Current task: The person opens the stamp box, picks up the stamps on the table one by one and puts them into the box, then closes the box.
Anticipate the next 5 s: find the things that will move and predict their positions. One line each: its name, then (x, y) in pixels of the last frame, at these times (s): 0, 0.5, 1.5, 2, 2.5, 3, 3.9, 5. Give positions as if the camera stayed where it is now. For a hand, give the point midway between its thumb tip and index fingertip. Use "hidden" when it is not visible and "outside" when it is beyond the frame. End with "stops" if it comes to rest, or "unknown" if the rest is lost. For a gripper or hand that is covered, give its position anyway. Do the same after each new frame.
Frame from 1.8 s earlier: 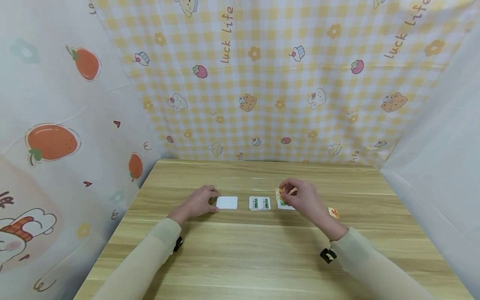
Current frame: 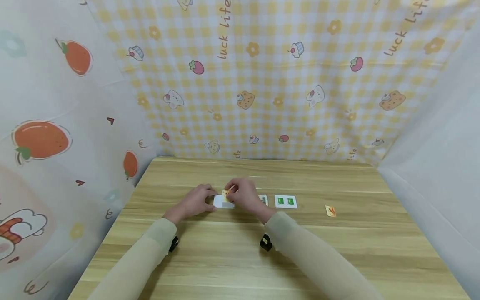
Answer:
right hand: (224, 194) (226, 200) (226, 198) (222, 199) (223, 201) (223, 203) (223, 202) (266, 187)

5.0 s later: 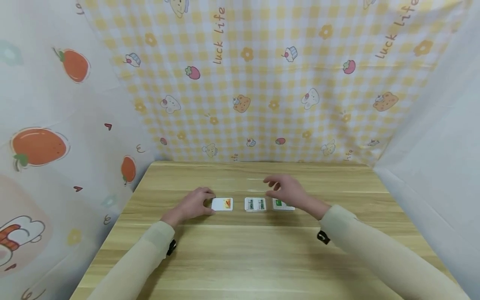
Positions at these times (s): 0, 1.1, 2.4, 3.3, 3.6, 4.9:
orange and yellow stamp: hidden (329, 212) (327, 211) (326, 207) (323, 204) (277, 198)
right hand: (262, 189) (323, 202) (324, 211) (325, 204) (322, 201) (275, 197)

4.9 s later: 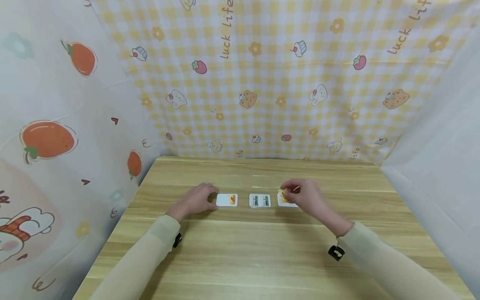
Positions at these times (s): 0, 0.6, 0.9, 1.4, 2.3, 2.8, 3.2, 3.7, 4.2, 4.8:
orange and yellow stamp: (283, 196) (256, 189) (244, 189) (225, 194) (222, 197) stops
left hand: (215, 202) (216, 201) (215, 201) (216, 201) (215, 201) (216, 201) (215, 201) (215, 200) (216, 180) (221, 176)
right hand: (281, 194) (253, 188) (240, 187) (223, 193) (220, 195) (220, 196) (221, 195) (225, 183) (233, 176) (236, 175)

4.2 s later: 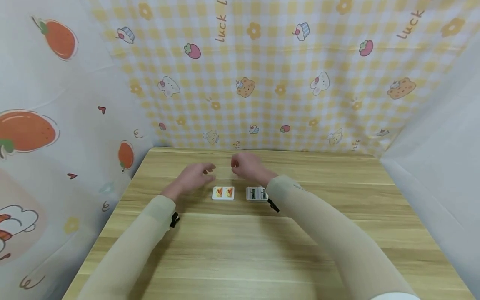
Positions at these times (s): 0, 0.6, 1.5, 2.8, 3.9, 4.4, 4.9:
clear plastic box lid: (224, 174) (224, 174) (227, 174) (225, 180) (223, 192) stops
left hand: (212, 174) (217, 169) (218, 173) (214, 181) (213, 194) unknown
right hand: (229, 170) (232, 168) (230, 174) (229, 182) (228, 196) stops

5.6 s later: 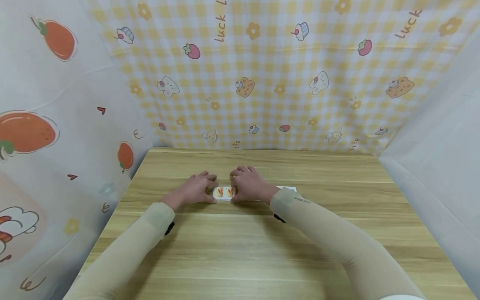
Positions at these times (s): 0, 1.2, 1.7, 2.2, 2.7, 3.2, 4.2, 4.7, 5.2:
clear plastic box lid: hidden (256, 173) (256, 173) (258, 173) (258, 174) (257, 172) (258, 188) (258, 193) (258, 193)
left hand: (214, 194) (239, 169) (246, 171) (249, 174) (250, 174) (249, 174) (248, 192) stops
right hand: (229, 197) (254, 170) (262, 171) (261, 173) (261, 176) (261, 174) (262, 190) (261, 194) (261, 194)

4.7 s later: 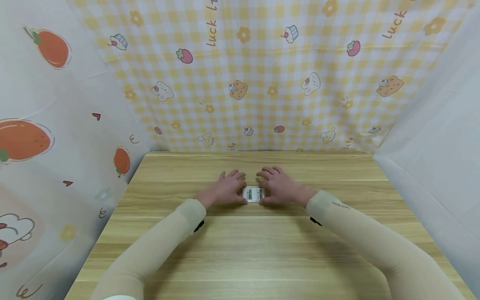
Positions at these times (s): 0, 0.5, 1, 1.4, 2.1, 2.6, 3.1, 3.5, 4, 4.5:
left hand: (244, 196) (244, 196) (244, 197) (243, 197) (245, 190) (260, 172) (267, 170) (270, 173) stops
right hand: (257, 195) (256, 195) (256, 197) (256, 196) (257, 189) (275, 174) (284, 170) (283, 173) stops

